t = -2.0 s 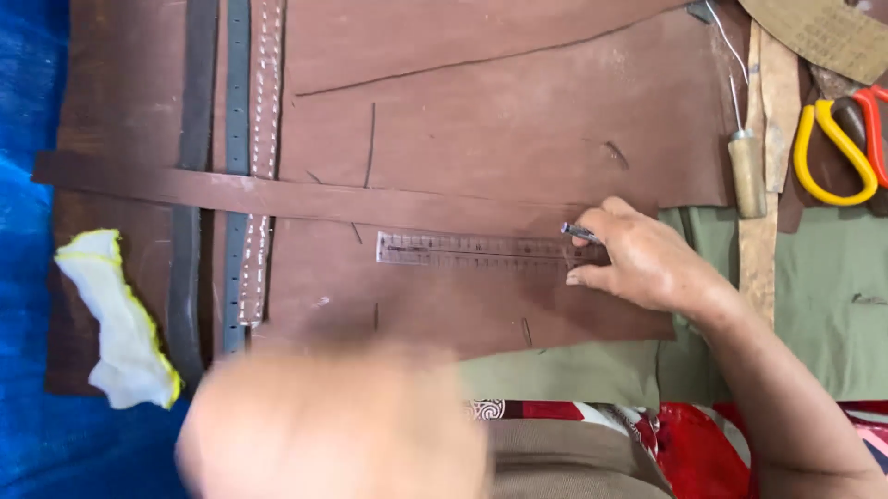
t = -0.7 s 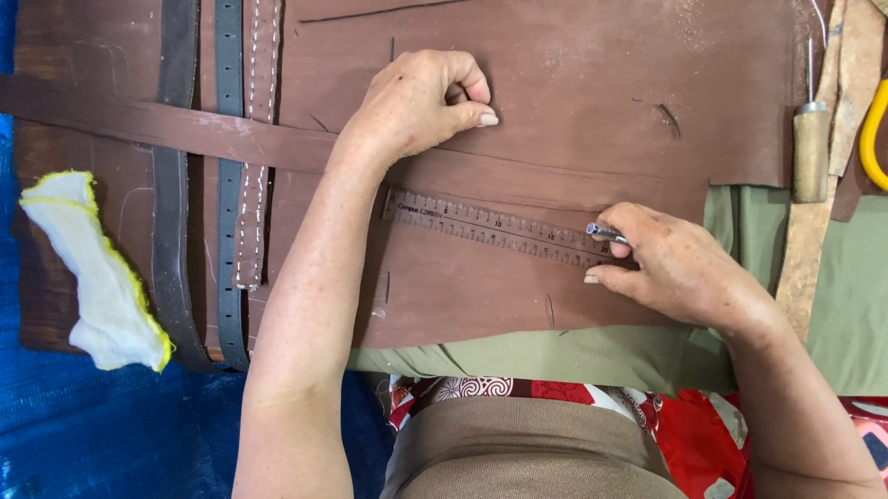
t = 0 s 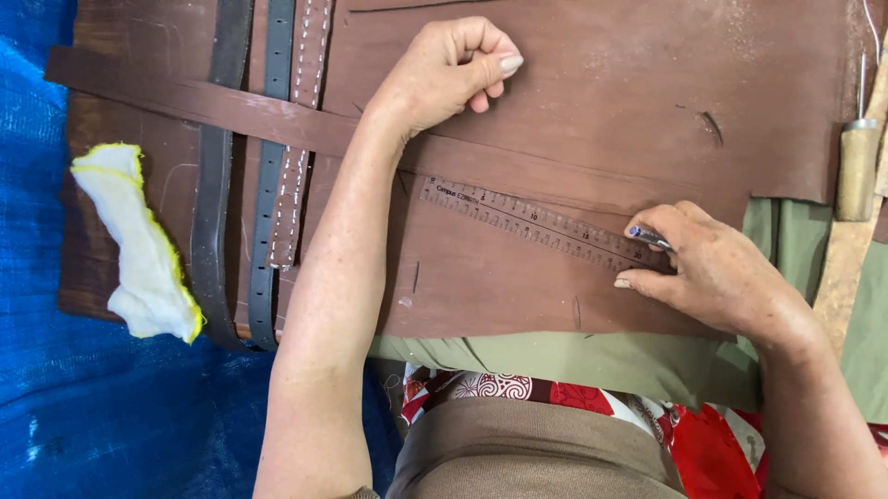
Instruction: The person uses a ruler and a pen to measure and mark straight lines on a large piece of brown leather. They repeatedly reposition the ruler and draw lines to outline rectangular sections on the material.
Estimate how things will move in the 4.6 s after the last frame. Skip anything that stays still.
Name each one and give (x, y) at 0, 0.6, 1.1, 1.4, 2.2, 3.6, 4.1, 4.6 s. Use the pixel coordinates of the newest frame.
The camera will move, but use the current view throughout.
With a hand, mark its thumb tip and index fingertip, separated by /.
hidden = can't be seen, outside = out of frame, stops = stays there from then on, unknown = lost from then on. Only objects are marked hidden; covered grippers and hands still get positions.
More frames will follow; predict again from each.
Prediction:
clear plastic ruler: (552, 231) (564, 226) (567, 230) (569, 228) (585, 227) stops
silver pen: (649, 238) (653, 237) (642, 243) (643, 241) (779, 163) hidden hidden (851, 193)
brown leather strip: (340, 136) (340, 136) (363, 161) (368, 161) (424, 157) (715, 75) (702, 81) (695, 72)
left hand: (517, 59)/(509, 71) (528, 113)/(514, 100) (536, 190)/(541, 156) (544, 179)/(544, 172) (582, 191)/(571, 158) (413, 93)/(417, 66) (403, 26)/(413, 68) (427, 95)/(421, 86)
right hand: (627, 281)/(635, 234) (626, 278)/(643, 233) (623, 279)/(634, 237) (625, 278)/(638, 236) (734, 109)/(786, 162) unknown

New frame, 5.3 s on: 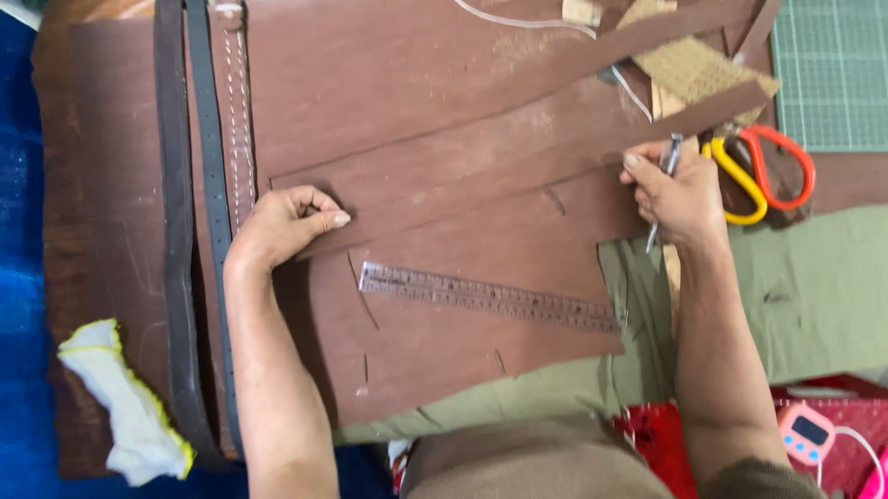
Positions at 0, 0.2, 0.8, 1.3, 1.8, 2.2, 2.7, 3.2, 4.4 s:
silver pen: (665, 187) (648, 182) (546, 197) (726, 234) (566, 273) (558, 275) (597, 268) (537, 295) (557, 279)
brown leather strip: (541, 169) (539, 166) (545, 164) (544, 161) (569, 155) (583, 179) (568, 204) (512, 187) (518, 189)
left hand: (347, 219)/(334, 222) (343, 220)/(337, 209) (342, 217)/(336, 206) (340, 215)/(335, 205) (407, 280)/(404, 264) (448, 360)/(452, 344) (409, 348)/(410, 320) (263, 290)/(252, 267) (246, 318)/(234, 308)
right hand: (630, 154)/(630, 159) (609, 172)/(611, 165) (559, 211)/(562, 200) (698, 250)/(713, 254) (530, 240)/(500, 240) (528, 229)/(507, 233) (557, 237)/(546, 237) (526, 319)/(525, 276) (531, 291)/(540, 274)

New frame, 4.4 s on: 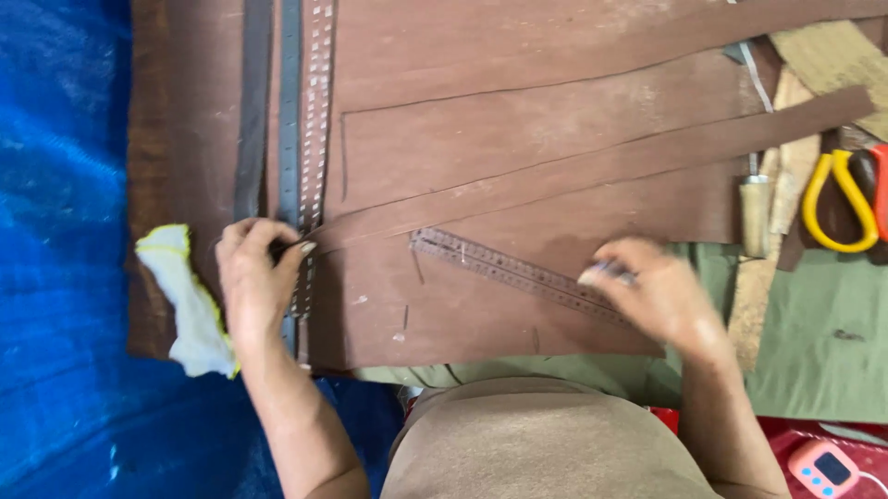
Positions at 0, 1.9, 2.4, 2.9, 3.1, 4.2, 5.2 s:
clear plastic ruler: (527, 276) (527, 276) (550, 285) (543, 290) (545, 293) (545, 306) (510, 277)
silver pen: (615, 272) hidden (604, 302) (612, 313) (650, 316) (683, 326) (656, 296)
brown leather strip: (597, 169) (709, 197) (678, 201) stops
left hand: (303, 249)/(294, 238) (446, 197)/(447, 179) (443, 255)/(445, 238) (470, 291)/(468, 252) (470, 292)/(461, 250) (447, 304)/(429, 287) (393, 258)/(385, 251)
right hand: (584, 278)/(597, 262) (837, 268)/(842, 247) (593, 327)/(593, 284) (596, 333)/(593, 292) (625, 339)/(632, 294) (656, 328)/(655, 306) (627, 311)/(634, 272)

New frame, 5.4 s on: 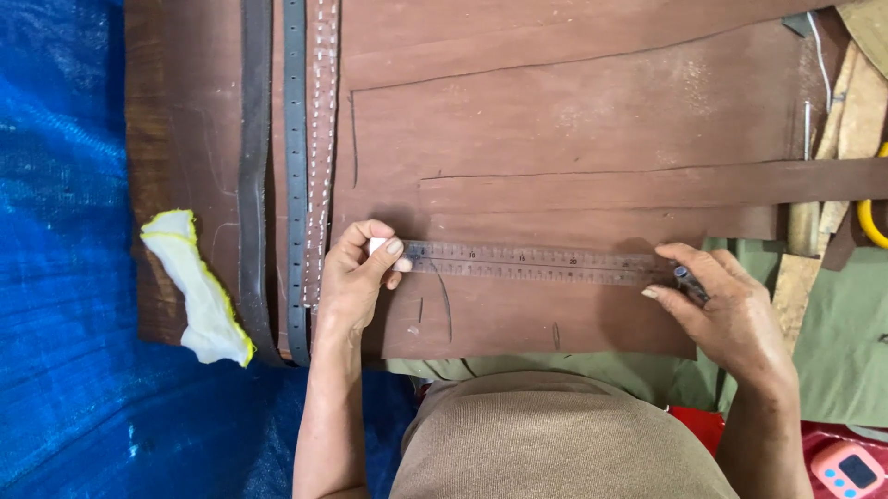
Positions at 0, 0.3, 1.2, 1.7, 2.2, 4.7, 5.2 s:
clear plastic ruler: (527, 263) (532, 237) (539, 283) stops
silver pen: (690, 284) (690, 256) (710, 307) (748, 272) (706, 263) hidden hidden
brown leather strip with grey back: (631, 33) (631, 33) (631, 33) outside (786, 98) (678, 247) (686, 251)
left hand: (398, 242)/(388, 234) (399, 225)/(377, 218) (408, 229)/(397, 214) (422, 66)/(422, 57) (496, 299)/(498, 295) (426, 214)/(410, 196) (427, 213)/(418, 206)
right hand: (653, 294)/(662, 247) (653, 268)/(662, 217) (672, 327)/(680, 270) (710, 271)/(718, 247) (739, 185)/(682, 179) unknown

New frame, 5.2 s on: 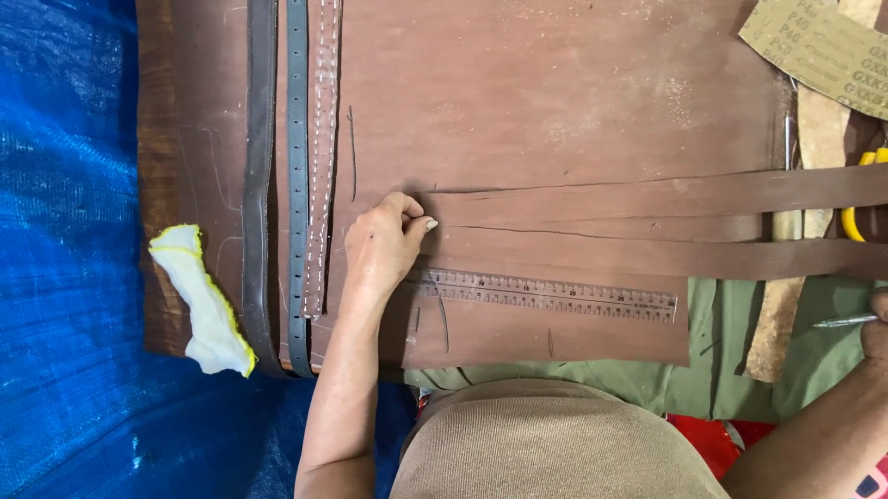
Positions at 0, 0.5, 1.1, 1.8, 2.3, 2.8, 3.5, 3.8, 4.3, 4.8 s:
clear plastic ruler: (538, 294) (538, 294) (538, 294) (538, 294) (538, 294) (538, 294) (516, 288) (528, 287) (528, 281) (650, 297)
silver pen: hidden (843, 321) (831, 270) (834, 302) (864, 319) outside (621, 301) (619, 301) (614, 313) (825, 345)
brown leather strip: (694, 195) (695, 196) (634, 143) (617, 134) stops
brown leather strip with grey back: (680, 258) (678, 258) (622, 212) (628, 206) (644, 222) (632, 211) stops
left hand: (427, 224)/(418, 217) (425, 219)/(420, 209) (303, 169)/(295, 167) (323, 200)/(322, 199) (331, 230)/(352, 222) (368, 243)/(366, 231) (401, 264)/(393, 242) (469, 246)/(469, 225) (484, 234)/(487, 207) (531, 248)/(524, 211)

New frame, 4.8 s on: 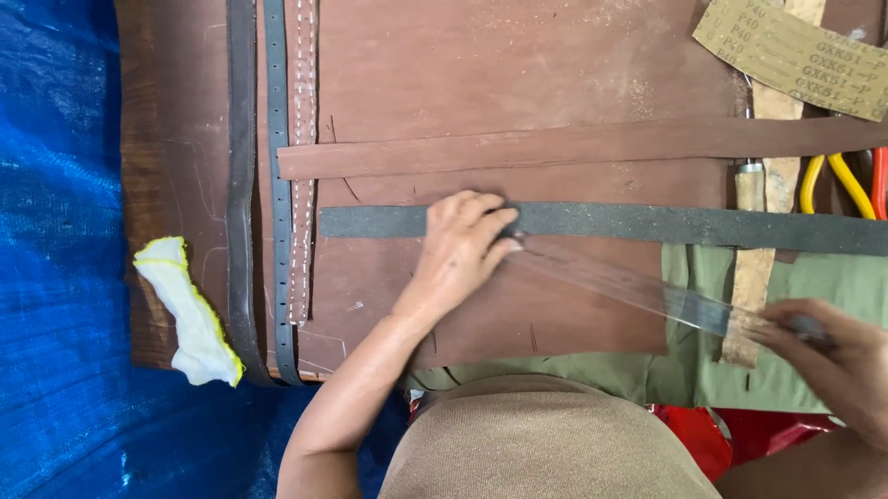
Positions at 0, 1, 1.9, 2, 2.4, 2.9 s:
clear plastic ruler: (638, 291) (521, 226) (427, 248) stops
silver pen: (808, 330) (653, 235) (546, 257) stops
left hand: (520, 248)/(512, 212) (427, 248)/(420, 225) (354, 277)/(351, 272) (354, 276)/(351, 273) (355, 276)/(351, 270) (375, 279)/(362, 246)
right hand: (757, 338)/(758, 317) (620, 243)/(622, 233) (539, 271)/(523, 230) stops

